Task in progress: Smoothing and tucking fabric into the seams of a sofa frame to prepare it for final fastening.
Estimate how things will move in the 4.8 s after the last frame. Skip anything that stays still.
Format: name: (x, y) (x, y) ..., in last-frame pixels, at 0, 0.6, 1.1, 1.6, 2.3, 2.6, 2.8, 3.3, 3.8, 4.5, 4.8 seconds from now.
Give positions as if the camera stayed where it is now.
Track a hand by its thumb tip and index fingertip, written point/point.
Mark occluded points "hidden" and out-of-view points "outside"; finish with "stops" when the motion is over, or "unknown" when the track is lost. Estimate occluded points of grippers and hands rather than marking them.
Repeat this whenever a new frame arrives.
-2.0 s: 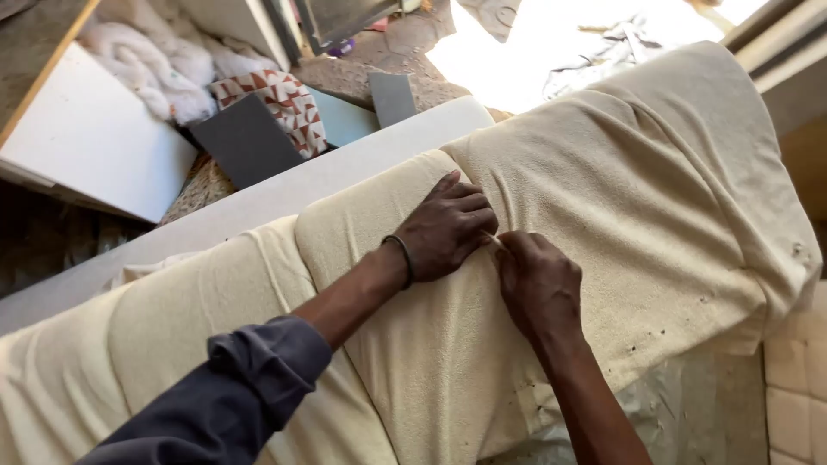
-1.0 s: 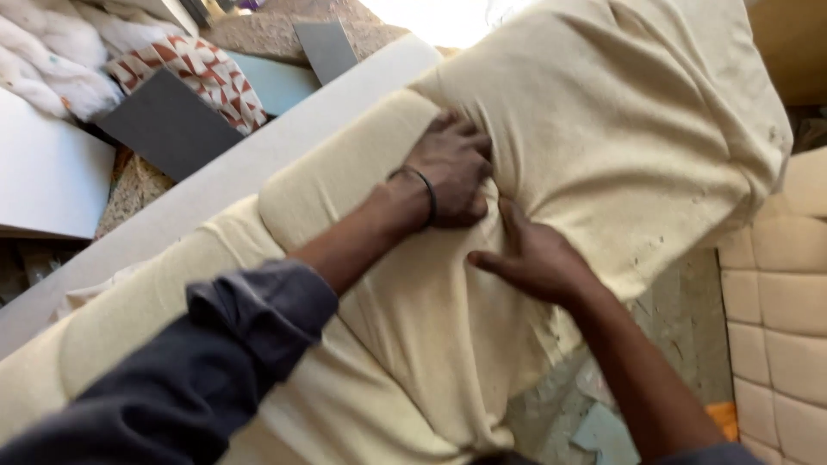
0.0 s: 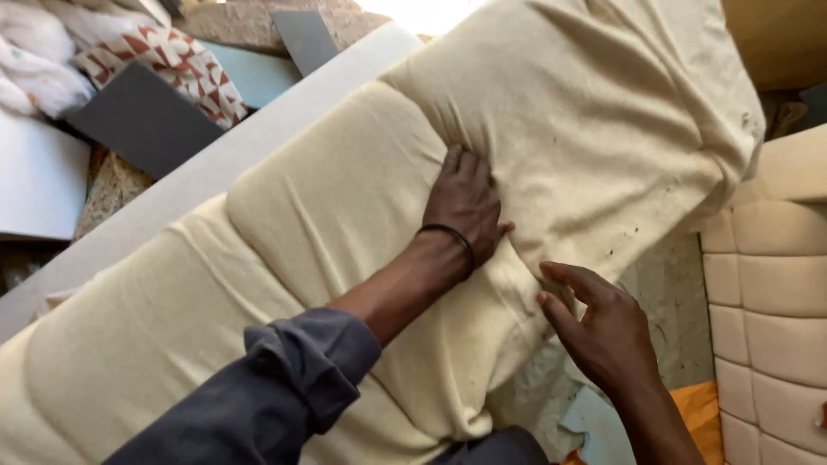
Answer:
cream fabric sofa cover: (381, 232) (373, 244) (392, 233) (396, 235) (392, 232) (379, 234) (381, 231) (397, 236) (362, 279) (351, 332) (319, 339)
left hand: (516, 228)/(486, 186) (550, 294)/(545, 293) (539, 298)/(535, 301) (530, 295)/(545, 288) (547, 306)/(540, 302) (544, 308)/(539, 315) (549, 301)/(535, 310) (531, 321)/(541, 300) (461, 326)/(437, 296) (455, 428)/(417, 415) (402, 425)/(396, 428)
right hand: (543, 295)/(543, 266) (570, 299)/(564, 287) (539, 345)/(538, 304) (508, 360)/(544, 311) (573, 304)/(578, 304) (554, 327)/(548, 302) (541, 317)/(540, 313) (554, 306)/(596, 291) (564, 226)/(568, 212) (491, 274)/(492, 268) (463, 251)/(469, 241)

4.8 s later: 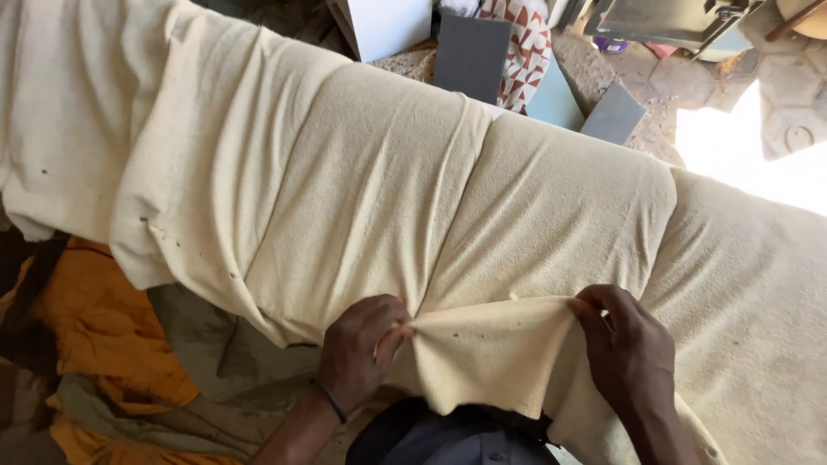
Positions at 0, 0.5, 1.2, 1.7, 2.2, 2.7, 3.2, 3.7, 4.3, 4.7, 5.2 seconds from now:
cream fabric sofa cover: (439, 226) (441, 199) (442, 195) (461, 176) (453, 199) (454, 212) (456, 209) (461, 196) (457, 218) (462, 217) (463, 216)
left hand: (410, 324)/(404, 321) (481, 362)/(488, 234) (451, 287)/(417, 193) (437, 203)/(448, 135) (473, 266)/(483, 250) (464, 332)/(509, 277) (482, 302)/(505, 288) (497, 275)/(515, 261) (500, 312)/(495, 316) (507, 300)/(519, 277) (507, 299)/(525, 285)
right hand: (573, 304)/(582, 306) (613, 268)/(615, 266) (599, 281)/(607, 265) (630, 286)/(639, 270) (562, 332)/(579, 301) (558, 348)/(547, 306) (542, 348)/(548, 339) (541, 311)/(552, 273) (539, 381)/(518, 327) (525, 349)/(523, 294) (529, 364)/(522, 311)

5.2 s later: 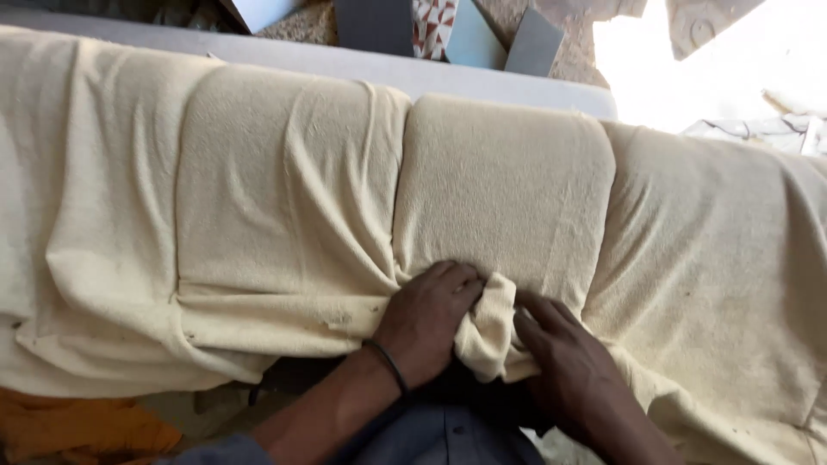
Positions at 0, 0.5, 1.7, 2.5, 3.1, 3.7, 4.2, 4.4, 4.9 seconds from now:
cream fabric sofa cover: (407, 226) (422, 230) (402, 231) (383, 230) (344, 213) (336, 216) (330, 225) (323, 218) (318, 221)
left hand: (473, 308)/(488, 287) (475, 322)/(495, 285) (461, 324)/(478, 293) (386, 343)/(406, 292) (369, 326)/(401, 272) (362, 310)/(383, 278) (375, 340)/(368, 344) (364, 328)/(351, 320) (374, 337)/(392, 305)
right hand: (509, 369)/(491, 315) (504, 388)/(521, 296) (480, 356)/(489, 288) (444, 361)/(418, 290) (414, 328)/(412, 257) (387, 321)/(386, 280) (411, 313)/(399, 244) (372, 333)/(385, 294) (341, 183)/(391, 148)

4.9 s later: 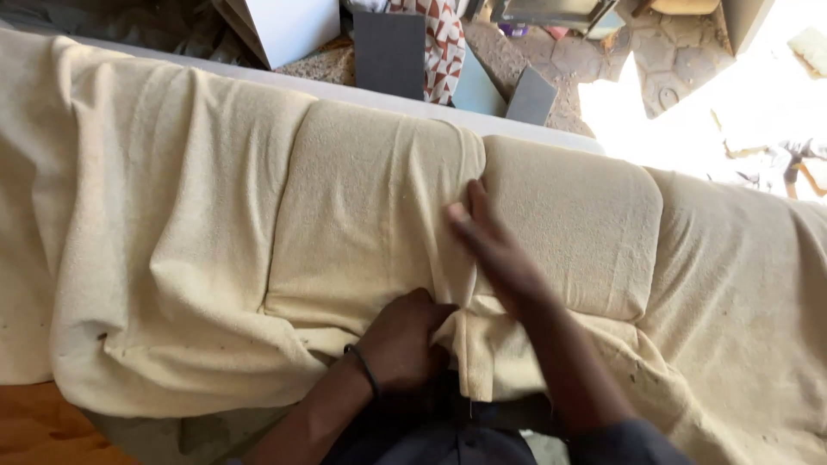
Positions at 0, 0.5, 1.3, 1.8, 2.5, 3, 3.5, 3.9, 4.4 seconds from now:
cream fabric sofa cover: (407, 245) (432, 244) (473, 247) (586, 288) (638, 268) (737, 291) (732, 282) (686, 280) (642, 307)
left hand: (453, 356)/(464, 326) (428, 339)/(447, 336) (559, 315)/(566, 286) (682, 378)/(698, 322) (806, 240)/(821, 225) outside outside/(821, 260) outside outside/(822, 252)
right hand: (454, 211)/(473, 183) (459, 281)/(463, 256) (571, 288)/(579, 257) (687, 373)/(710, 326) (805, 281)/(809, 267) outside outside (814, 294)/(807, 280) (788, 285)/(802, 272)

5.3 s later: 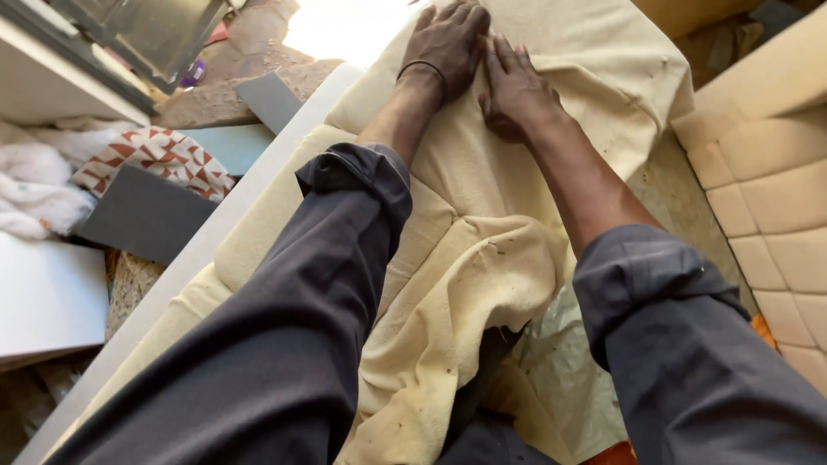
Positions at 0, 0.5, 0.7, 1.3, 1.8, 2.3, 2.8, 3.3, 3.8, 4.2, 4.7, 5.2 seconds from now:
cream fabric sofa cover: (446, 220) (449, 213) (447, 212) (464, 173) (428, 189) (431, 180) (481, 107) (483, 129) (501, 132) (495, 113) (510, 97) (504, 95)
left hand: (482, 36)/(486, 26) (486, 32)/(487, 20) (488, 30)/(486, 26) (485, 16)/(472, 30) (473, 27)/(459, 41) (469, 20)/(459, 23) (462, 19)/(462, 36) (445, 58)/(451, 73) (477, 21)/(471, 42) (529, 65)/(542, 82) (553, 68)/(559, 75) (617, 75)/(637, 136)
right hand: (480, 91)/(485, 38) (478, 97)/(488, 40) (471, 85)/(488, 34) (476, 58)/(485, 38) (474, 21)/(457, 13) (432, 29)/(428, 33) (459, 23)/(446, 23) (469, 17)/(460, 29) (492, 24)/(485, 36) (531, 30)/(523, 49) (559, 31)/(528, 55) (553, 76)/(519, 79)

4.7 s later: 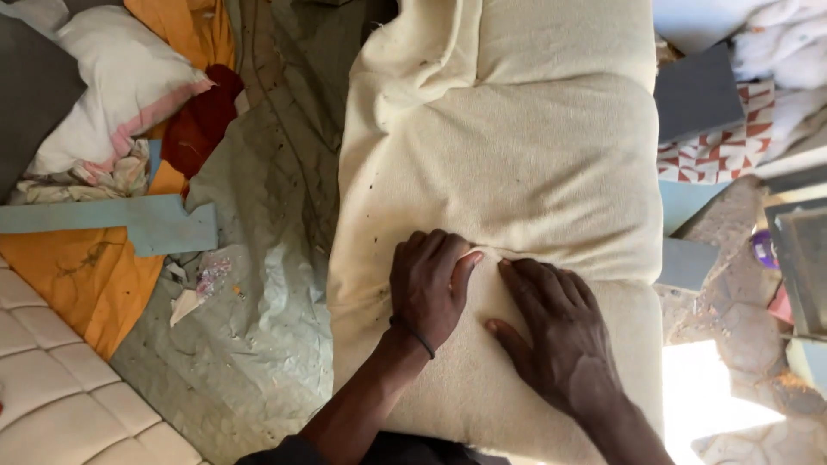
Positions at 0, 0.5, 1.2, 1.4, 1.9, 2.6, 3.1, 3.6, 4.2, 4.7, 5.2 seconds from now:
cream fabric sofa cover: (498, 194) (500, 207) (502, 216) (502, 226) (513, 234) (482, 243) (479, 234) (491, 222) (502, 216) (518, 214) (511, 224)
left hand: (476, 248)/(462, 265) (408, 287)/(351, 241) (395, 349)/(350, 322) (359, 379)/(350, 380) (411, 413)/(375, 391) (354, 380)/(345, 378) (257, 345)/(307, 314) (421, 272)/(379, 243) (453, 256)/(408, 219) (509, 311)/(467, 332) (452, 313)/(424, 354)
right hand: (491, 320)/(505, 266) (461, 293)/(488, 286) (448, 289)/(456, 281) (449, 288)/(456, 280) (448, 284)/(451, 272) (445, 277)/(449, 266) (435, 273)/(453, 263) (443, 340)/(451, 292) (446, 317)/(458, 273) (501, 311)/(490, 295) (477, 324)/(459, 306)

